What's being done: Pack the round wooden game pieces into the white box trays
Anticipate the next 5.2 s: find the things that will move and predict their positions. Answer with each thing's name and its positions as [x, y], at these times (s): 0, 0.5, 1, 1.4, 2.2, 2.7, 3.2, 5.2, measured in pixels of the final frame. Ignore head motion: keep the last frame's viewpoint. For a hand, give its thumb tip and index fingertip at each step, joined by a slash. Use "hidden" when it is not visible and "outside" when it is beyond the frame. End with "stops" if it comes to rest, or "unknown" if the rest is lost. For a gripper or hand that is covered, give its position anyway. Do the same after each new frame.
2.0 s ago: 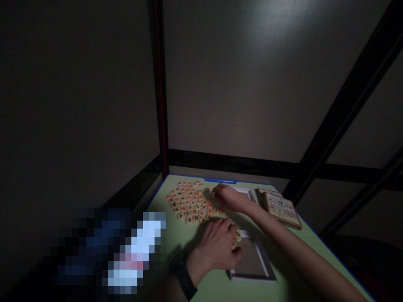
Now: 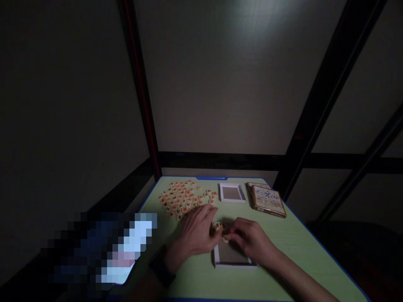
left hand: [215, 228]/[217, 212] [166, 190]/[168, 193] [172, 192]/[173, 193] [171, 189]/[174, 191] [226, 241]/[229, 239] [225, 248]/[223, 230] [223, 248]/[222, 231] unknown
right hand: [228, 234]/[231, 238] [231, 228]/[234, 236] [231, 227]/[235, 236] [231, 226]/[235, 236] [233, 221]/[236, 229] [233, 246]/[231, 242] [233, 243]/[230, 241] [236, 238]/[229, 238]

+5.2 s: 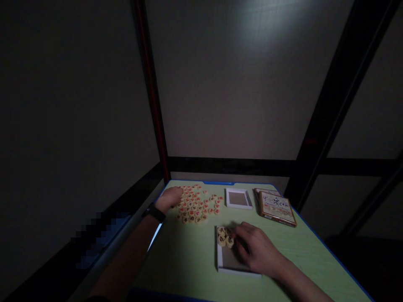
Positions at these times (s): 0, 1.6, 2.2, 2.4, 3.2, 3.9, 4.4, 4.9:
round wooden game piece: hidden [227, 211] [233, 219] [232, 220] [226, 252] [222, 252] stops
right hand: [241, 244]/[234, 244] [227, 216]/[224, 212] [234, 223]/[227, 216] [229, 223]/[230, 217] [232, 261]/[226, 258] [228, 259]/[223, 251] [226, 257]/[224, 252] [230, 241]/[227, 242]

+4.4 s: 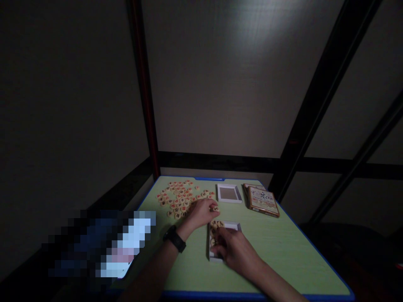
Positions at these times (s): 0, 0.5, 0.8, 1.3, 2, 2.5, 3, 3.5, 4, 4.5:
round wooden game piece: [213, 207] [215, 207] [216, 218] [219, 242] [214, 243] stops
left hand: [217, 213]/[217, 207] [216, 213]/[219, 207] [226, 221]/[222, 213] [220, 199]/[221, 212] [225, 212]/[216, 222] [225, 214]/[220, 220] [223, 213]/[218, 219] [214, 203]/[211, 212] [195, 193]/[198, 191] [158, 202]/[165, 202]
right hand: [218, 249]/[216, 245] [222, 234]/[219, 235] [225, 220]/[216, 212] [218, 243]/[216, 249] [217, 249]/[217, 246] [219, 248]/[215, 243] [220, 247]/[215, 243] [234, 204]/[233, 204] [228, 208]/[225, 210] [227, 210]/[224, 212]

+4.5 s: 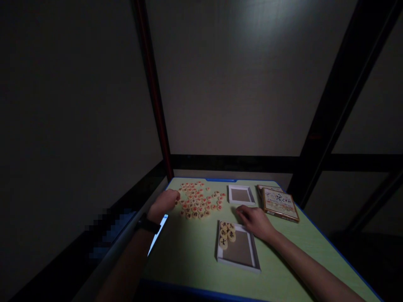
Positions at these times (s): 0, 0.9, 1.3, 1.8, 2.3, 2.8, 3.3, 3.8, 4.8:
left hand: [171, 202]/[178, 202] [175, 208]/[176, 206] [176, 208]/[178, 207] [175, 214]/[181, 213] [179, 213]/[182, 215] [182, 215]/[188, 215] [185, 219]/[188, 218] [227, 209]/[231, 208] [232, 214]/[236, 208]
right hand: [238, 212]/[235, 214] [240, 214]/[236, 215] [240, 214]/[236, 216] [239, 214]/[236, 216] [239, 214]/[236, 217] [240, 214]/[236, 217] [239, 214]/[237, 218] [235, 210]/[231, 200] [237, 207]/[239, 207]

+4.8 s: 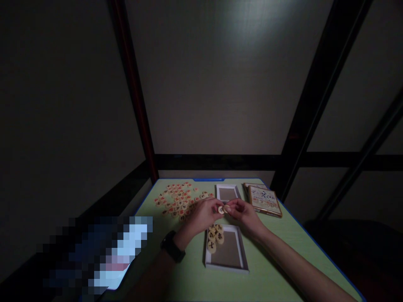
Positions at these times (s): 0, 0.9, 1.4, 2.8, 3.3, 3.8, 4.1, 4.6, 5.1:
pair of round wooden game pieces: [223, 209] [227, 249] [225, 249] [221, 247] stops
left hand: [220, 215]/[224, 208] [212, 215]/[216, 217] [211, 219]/[214, 220] [211, 220]/[214, 223] [191, 197]/[198, 193] [187, 196]/[191, 193] [184, 194]/[189, 191] [180, 188]/[183, 185] [180, 188]/[185, 185]
right hand: [225, 207]/[227, 207] [230, 253]/[227, 252] [228, 253]/[225, 251] [226, 253]/[220, 253] [227, 210]/[220, 212] [208, 199]/[205, 195] [207, 198]/[205, 194] [195, 207]/[190, 209] [192, 208]/[187, 207]

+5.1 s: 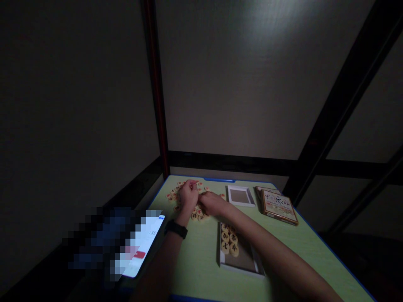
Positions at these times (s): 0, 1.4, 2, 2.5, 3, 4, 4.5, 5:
small stack of round wooden game pieces: hidden [240, 213] [237, 219] [228, 254] [228, 255] [229, 260] [225, 258] [225, 257]
left hand: [192, 186]/[197, 183] [242, 214]/[239, 218] [237, 221]/[235, 217] [226, 193]/[226, 201] [227, 193]/[226, 203] [231, 196]/[227, 204] [230, 196]/[227, 204] [225, 190]/[222, 199]
right hand: [203, 206]/[198, 205] [240, 217]/[235, 207] [239, 222]/[233, 216] [230, 260]/[220, 251] [229, 263]/[218, 249] [228, 264]/[224, 269] [230, 260]/[219, 258] [233, 256]/[227, 258]

